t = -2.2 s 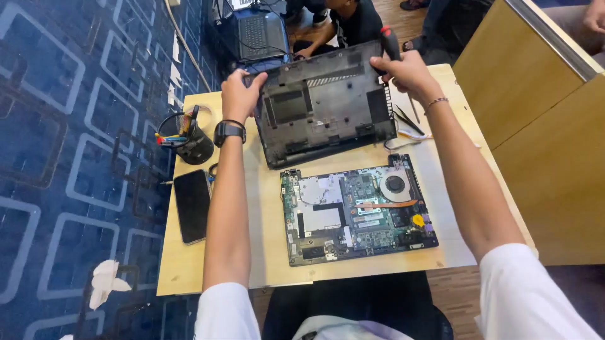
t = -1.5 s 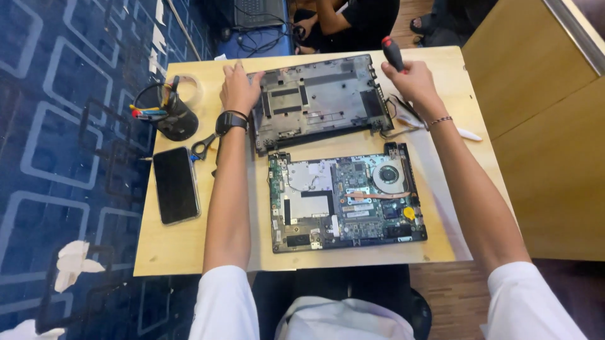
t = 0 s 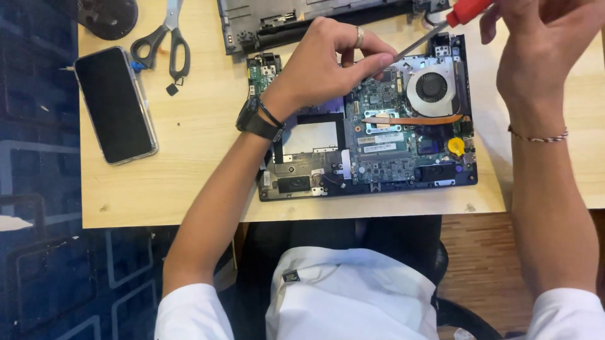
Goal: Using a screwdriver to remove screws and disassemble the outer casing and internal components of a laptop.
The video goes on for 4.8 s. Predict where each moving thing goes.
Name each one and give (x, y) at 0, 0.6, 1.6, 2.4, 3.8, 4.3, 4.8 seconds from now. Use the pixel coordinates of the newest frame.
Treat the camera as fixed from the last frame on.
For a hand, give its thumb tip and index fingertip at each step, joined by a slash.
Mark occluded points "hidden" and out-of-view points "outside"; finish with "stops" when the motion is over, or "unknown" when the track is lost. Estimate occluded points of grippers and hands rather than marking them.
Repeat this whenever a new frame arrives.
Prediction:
red and black screwdriver: hidden (417, 23) (377, 14) (374, 11) outside hidden hidden
left hand: (393, 57)/(395, 66) (371, 58)/(368, 59) (369, 62)/(358, 56) (365, 55)/(372, 49) (351, 63)/(350, 56) (323, 5)/(302, 11) outside/(324, 5)

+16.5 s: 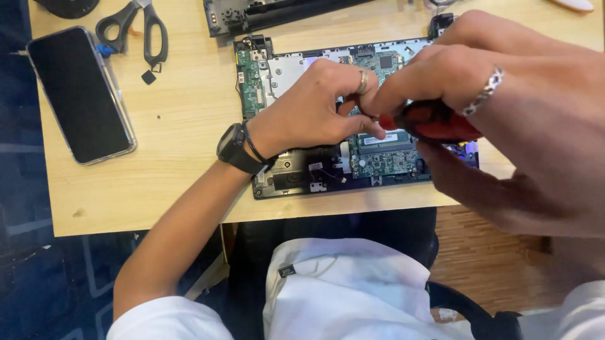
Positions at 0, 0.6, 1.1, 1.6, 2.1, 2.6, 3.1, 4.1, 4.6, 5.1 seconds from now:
red and black screwdriver: hidden hidden (400, 110) (403, 114) (445, 77) (459, 123) (470, 157) (429, 169) (419, 175) (406, 183)
left hand: (389, 135)/(361, 117) (386, 131)/(386, 98) (385, 133)/(387, 116) (385, 129)/(376, 122) (367, 109)/(368, 105) (271, 19)/(263, 41) (286, 49)/(276, 62) unknown

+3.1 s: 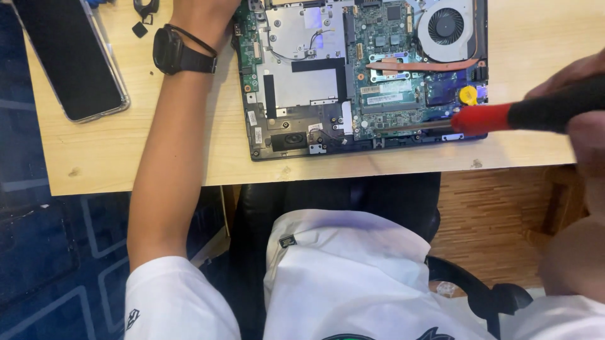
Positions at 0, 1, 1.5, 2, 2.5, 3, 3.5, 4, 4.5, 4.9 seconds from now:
red and black screwdriver: (480, 119) (436, 121) (425, 123) (411, 126) (393, 132) (402, 123) (424, 123) (411, 126) stops
right hand: (545, 114)/(528, 97) (495, 121)/(550, 73) unknown

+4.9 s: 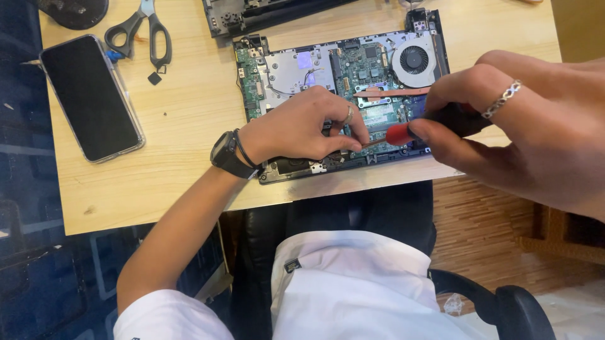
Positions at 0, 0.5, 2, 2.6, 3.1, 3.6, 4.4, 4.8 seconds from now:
red and black screwdriver: (400, 134) (397, 134) hidden hidden (466, 145) (458, 143) (416, 143) (414, 143)
left hand: (363, 148)/(365, 149) (364, 149)/(377, 144) (314, 34)/(305, 39) outside outside/(234, 19) (285, 7)/(275, 21) (387, 145)/(396, 151) (404, 162)/(389, 148)
right hand: (420, 126)/(442, 98) (423, 128)/(425, 92) unknown

